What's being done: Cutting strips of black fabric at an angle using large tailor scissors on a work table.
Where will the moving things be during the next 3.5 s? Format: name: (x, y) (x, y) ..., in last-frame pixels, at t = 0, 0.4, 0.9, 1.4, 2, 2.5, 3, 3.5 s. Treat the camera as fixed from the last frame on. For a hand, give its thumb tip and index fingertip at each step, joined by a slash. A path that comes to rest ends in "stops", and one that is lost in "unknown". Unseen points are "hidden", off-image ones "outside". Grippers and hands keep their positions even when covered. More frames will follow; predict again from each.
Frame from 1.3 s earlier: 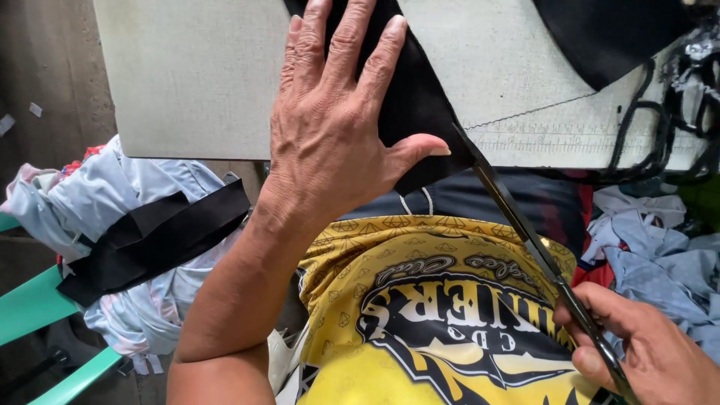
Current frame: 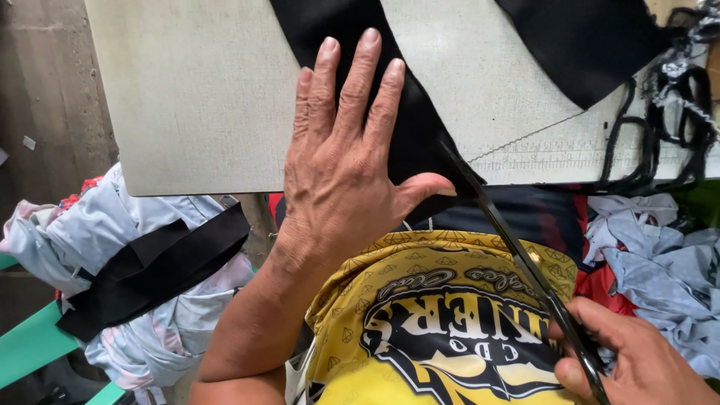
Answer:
large tailor scissors: (529, 266) (521, 249) (521, 250) (515, 244) (517, 244) (512, 244) (510, 239) (508, 228)
long black fabric strip: (377, 84) (379, 81) (380, 76) (377, 81) (382, 89) (395, 96) stops
left hand: (467, 186)/(398, 64) (470, 190)/(395, 56) (471, 188)/(397, 59) (475, 202)/(404, 75) (478, 204)/(407, 75) (448, 168)/(367, 33) (457, 180)/(376, 54) (466, 205)/(392, 74)
right hand: (549, 355)/(543, 327) (536, 340)/(537, 327) (535, 338)/(533, 331) (537, 336)/(530, 317) (532, 332)/(533, 329) (532, 342)/(529, 326) (526, 331)/(528, 334) (521, 324)/(520, 319)

